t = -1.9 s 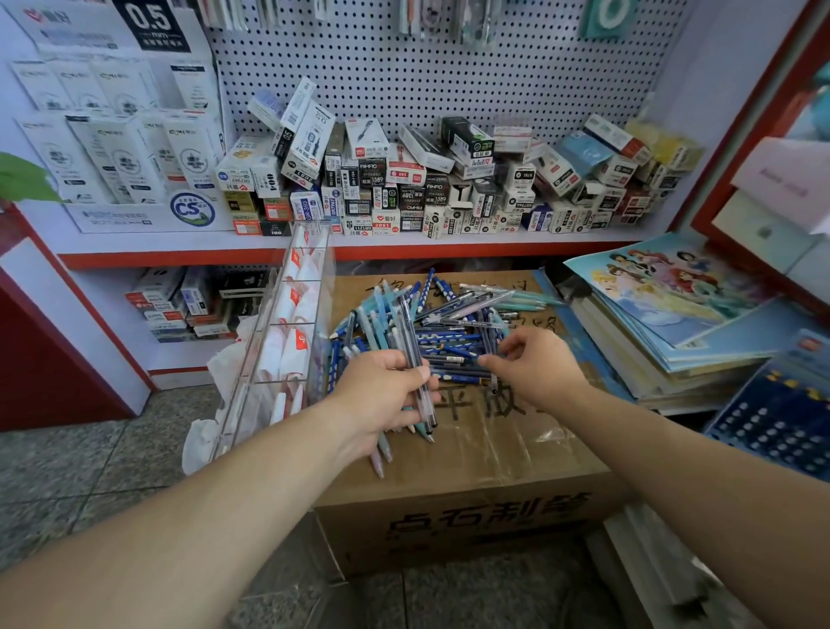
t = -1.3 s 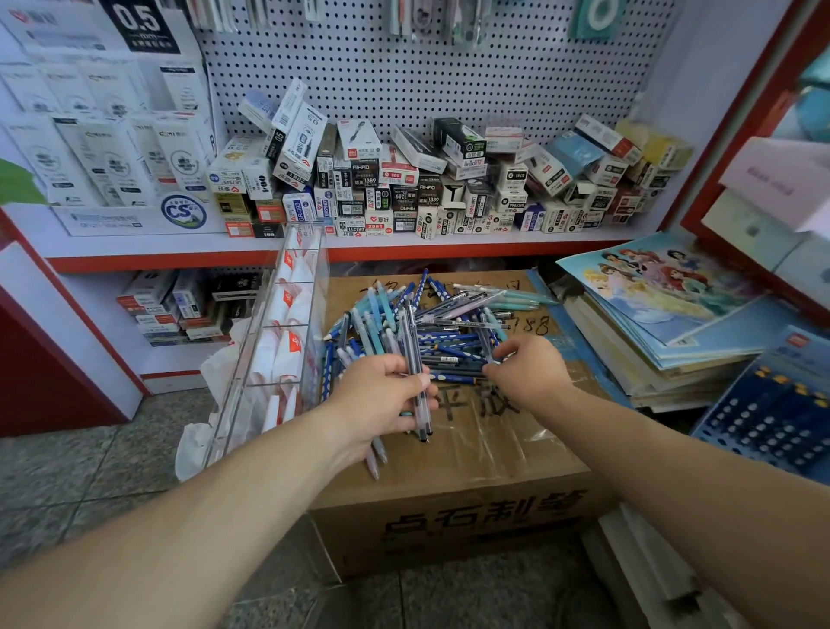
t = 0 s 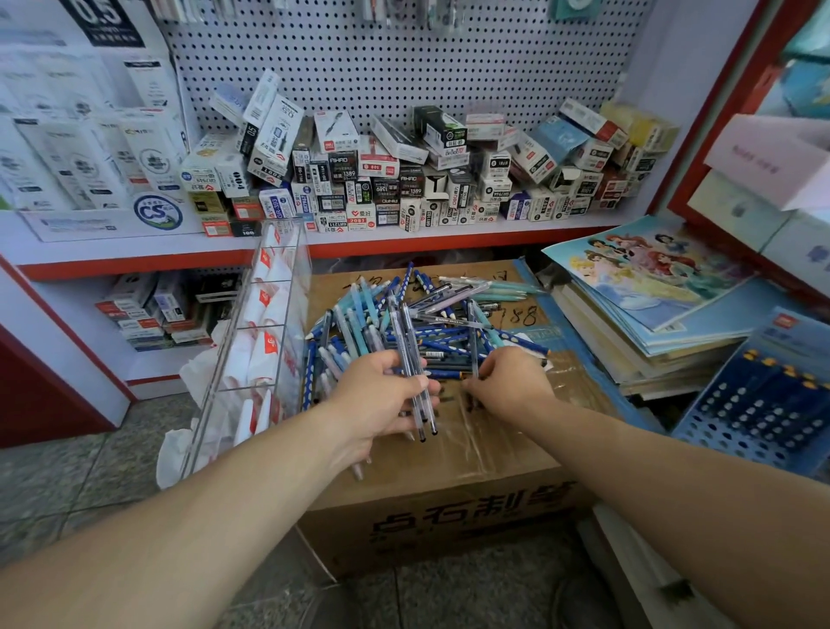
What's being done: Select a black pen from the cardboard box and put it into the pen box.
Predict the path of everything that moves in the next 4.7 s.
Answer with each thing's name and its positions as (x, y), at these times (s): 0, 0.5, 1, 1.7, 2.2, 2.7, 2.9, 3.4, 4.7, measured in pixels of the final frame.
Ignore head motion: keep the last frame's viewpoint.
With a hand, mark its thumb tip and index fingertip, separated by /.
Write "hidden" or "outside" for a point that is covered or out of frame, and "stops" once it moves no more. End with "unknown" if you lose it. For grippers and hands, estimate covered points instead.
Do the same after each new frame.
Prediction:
bunch of black pens: (412, 366) (424, 370) (440, 370) (384, 344) (386, 348) (423, 363) (445, 363) (624, 387) outside
black pen: (473, 350) (470, 364) (461, 375) hidden hidden hidden hidden hidden hidden
black pen: hidden hidden hidden (432, 336) (429, 344) (451, 358) (467, 363) hidden hidden
left hand: (424, 381)/(428, 363) (437, 378)/(439, 363) (455, 381)/(457, 370) (406, 361)/(406, 354) (408, 365)/(406, 354) (447, 375)/(447, 366) (469, 379)/(468, 367) (625, 434)/(636, 411) outside
right hand: (465, 379)/(476, 387) (498, 401)/(500, 411) (485, 405)/(493, 408) (436, 350)/(455, 351) (447, 364)/(455, 359) (459, 394)/(465, 382) (471, 402)/(478, 389) (656, 375)/(659, 370) unknown

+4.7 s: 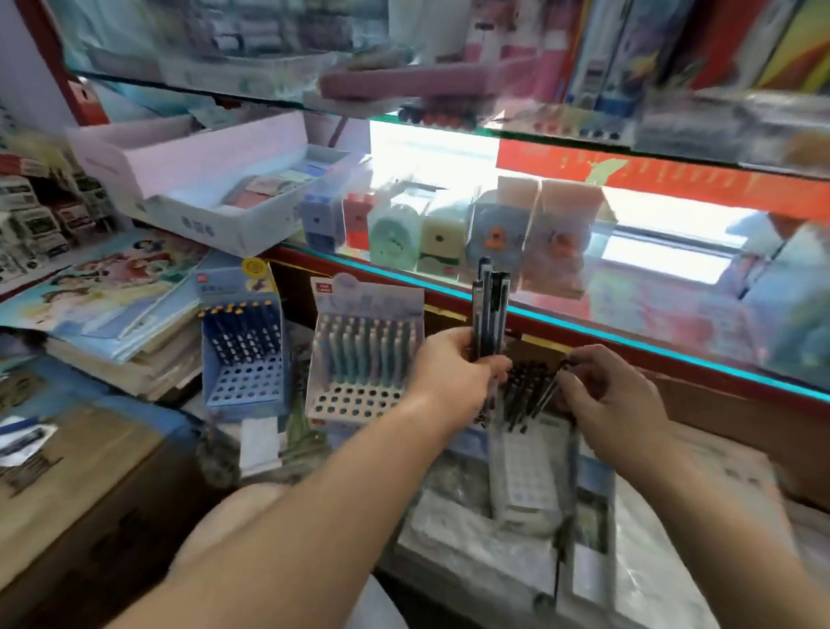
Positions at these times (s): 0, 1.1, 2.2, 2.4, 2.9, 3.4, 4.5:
bunch of black pens: (489, 324) (492, 374) (508, 376) (509, 377) (509, 377) (516, 382) (489, 377)
left hand: (503, 361)/(506, 350) (510, 404)/(517, 396) (514, 414)/(522, 405) (517, 416)/(523, 407) (518, 415)/(522, 402) (524, 428)/(530, 413) (498, 414)/(504, 395)
right hand: (559, 372)/(562, 366) (540, 384)/(537, 376) (564, 373)/(574, 369) (556, 381)/(566, 372) (547, 387)/(556, 367) (561, 373)/(547, 355) (524, 388)/(526, 379)

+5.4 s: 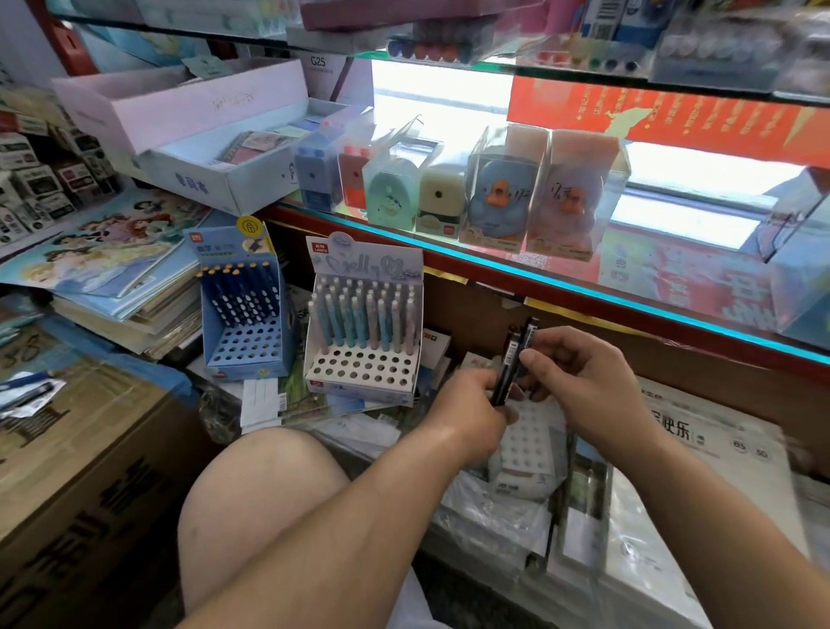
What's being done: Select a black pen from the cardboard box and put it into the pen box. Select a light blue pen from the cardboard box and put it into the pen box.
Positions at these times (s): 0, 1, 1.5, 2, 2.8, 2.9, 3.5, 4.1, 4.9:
bunch of black pens: (506, 370) (511, 370) (511, 369) (541, 369) hidden hidden hidden hidden hidden
left hand: (508, 407)/(523, 398) (505, 399)/(501, 388) (507, 395)/(503, 389) (535, 394)/(537, 379) (519, 438)/(501, 395) (521, 437)/(501, 394) (517, 418)/(507, 381) (77, 340)/(13, 275) outside
right hand: (522, 358)/(520, 341) (529, 364)/(531, 350) (526, 371)/(529, 352) (543, 343)/(551, 338) (545, 364)/(552, 342) (541, 367)/(546, 339) (534, 400)/(542, 359) (136, 371)/(153, 268) outside

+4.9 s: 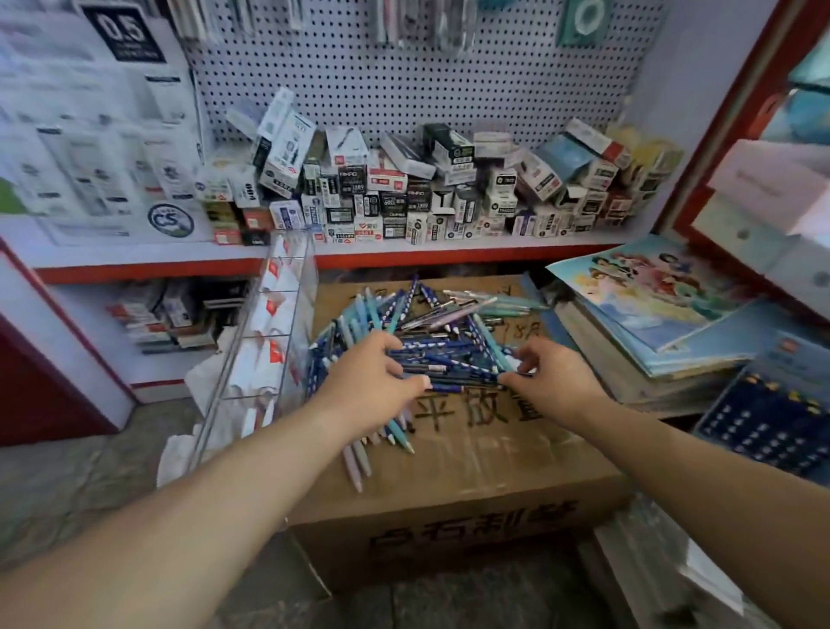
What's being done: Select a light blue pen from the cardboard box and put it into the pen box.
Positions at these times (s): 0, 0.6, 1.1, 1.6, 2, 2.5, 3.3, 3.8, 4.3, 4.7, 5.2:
light blue pen: (492, 344) (499, 340) (366, 347) (289, 405) (270, 429) (265, 425) (272, 426) (270, 410) (262, 411) stops
light blue pen: hidden hidden hidden (367, 397) (335, 387) (263, 417) (270, 419) (268, 404) (262, 394) stops
pink pen: hidden hidden hidden (342, 404) (342, 404) (339, 405) (349, 399) (290, 386) (287, 397) (292, 409) (292, 412)
sky blue pen: hidden hidden hidden hidden hidden (297, 403) (297, 403) (297, 403) (297, 403) (340, 392) (345, 397)
left hand: (432, 374)/(404, 343) (431, 375)/(427, 365) (375, 351)/(381, 342) (295, 405)/(305, 392) (275, 428)/(287, 404) (277, 419)/(278, 397) (286, 422)/(283, 399) (274, 415)/(290, 388) (285, 415)/(285, 386) (282, 415)/(278, 384) (282, 415)/(279, 389)
right hand: (498, 372)/(515, 355) (516, 364)/(518, 357) (390, 408)/(394, 398) (394, 441)/(407, 432) (367, 440)/(371, 437) (360, 425)/(364, 424) (374, 423)/(371, 428) (320, 452)/(311, 455) (299, 451)/(293, 463) (357, 427)/(373, 417) (360, 433)/(373, 428)

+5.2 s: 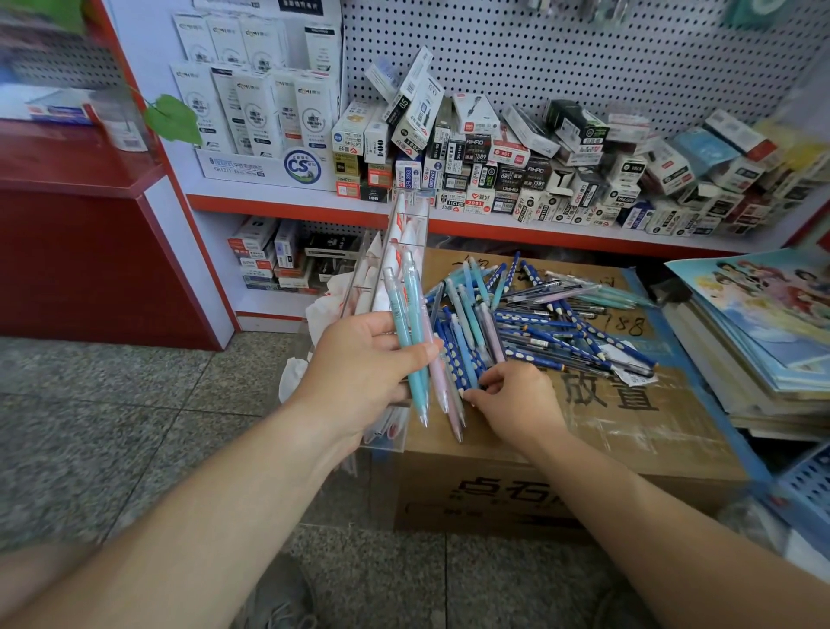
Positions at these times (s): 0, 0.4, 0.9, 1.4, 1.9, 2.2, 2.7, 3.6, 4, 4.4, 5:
light blue pen: (406, 346) (406, 347) (406, 347) (406, 344) (399, 340) (387, 335) (389, 333) (391, 338) (403, 340) (573, 350) outside
light blue pen: (416, 324) (418, 326) (417, 325) (416, 325) (407, 321) (396, 320) (397, 320) (399, 324) (412, 327) (590, 336) outside
pink pen: (433, 350) (433, 349) (431, 345) (426, 325) (417, 321) (409, 320) (410, 320) (413, 323) (424, 327) (593, 337) outside
sky blue pen: (463, 350) (463, 352) (470, 323) (438, 326) (428, 318) (423, 319) (423, 318) (428, 325) (438, 329) (631, 346) outside
pink pen: (453, 412) (453, 412) (453, 412) (453, 412) (453, 412) (453, 412) (449, 388) (457, 384) (497, 365) (786, 392) outside
left hand: (435, 349)/(435, 326) (436, 350)/(436, 325) (436, 348)/(433, 319) (432, 345)/(438, 316) (437, 346)/(432, 320) (429, 338)/(425, 315) (429, 337)/(423, 312) (430, 343)/(427, 319) (440, 347)/(436, 322) (615, 377)/(617, 346) outside
right hand: (467, 387)/(481, 385) (469, 386)/(481, 381) (469, 359)/(471, 358) (444, 380)/(450, 374) (433, 378)/(436, 377) (467, 356)/(467, 368) (428, 408)/(457, 398) (466, 403)/(460, 399) (490, 380)/(497, 388) (725, 399)/(730, 399) outside

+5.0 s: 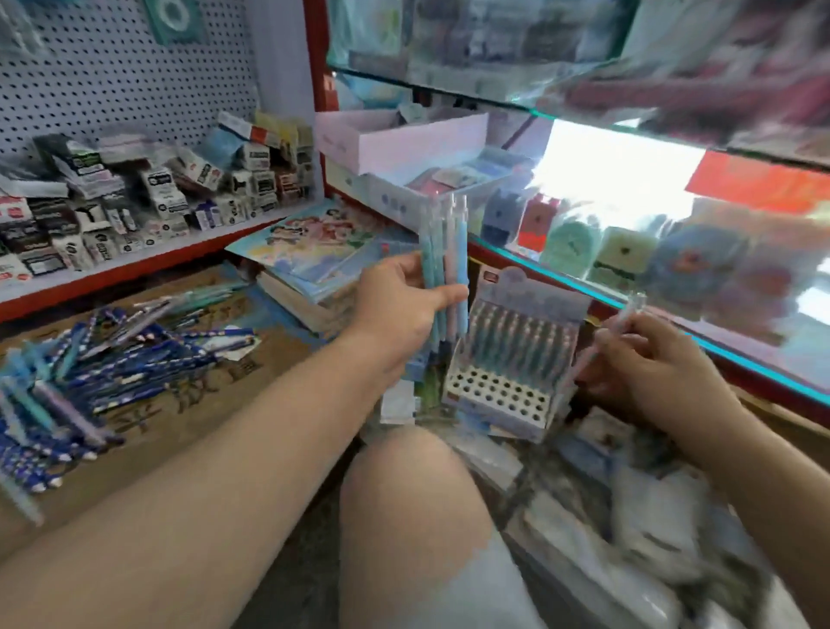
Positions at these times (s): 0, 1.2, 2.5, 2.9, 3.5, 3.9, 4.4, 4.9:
light blue pen: (429, 279) (472, 319) (485, 327) (485, 329) (486, 331) (500, 345) (482, 332) (486, 334)
light blue pen: (438, 268) (480, 311) (495, 320) (496, 321) (496, 321) (512, 337) (492, 322) (496, 324)
pink pen: (450, 268) (492, 312) (504, 323) (505, 323) (506, 324) (525, 341) (544, 344) (540, 352)
sky blue pen: (462, 266) (502, 312) (555, 342) (554, 358) (544, 371) stops
pink pen: (600, 341) (568, 362) (561, 369) stops
left hand: (464, 292)/(458, 271) (495, 341)/(497, 316) (502, 361)/(506, 340) (501, 360)/(506, 342) (502, 361)/(507, 343) (515, 376)/(519, 356) (500, 359)/(503, 341) (503, 359)/(504, 344)
right hand: (596, 335)/(597, 342) (572, 353)/(569, 354) (565, 319)/(573, 316) (559, 338)/(564, 335) (543, 351)/(546, 345) (539, 310)/(536, 298) (560, 315)/(559, 307) (550, 329)/(553, 321)

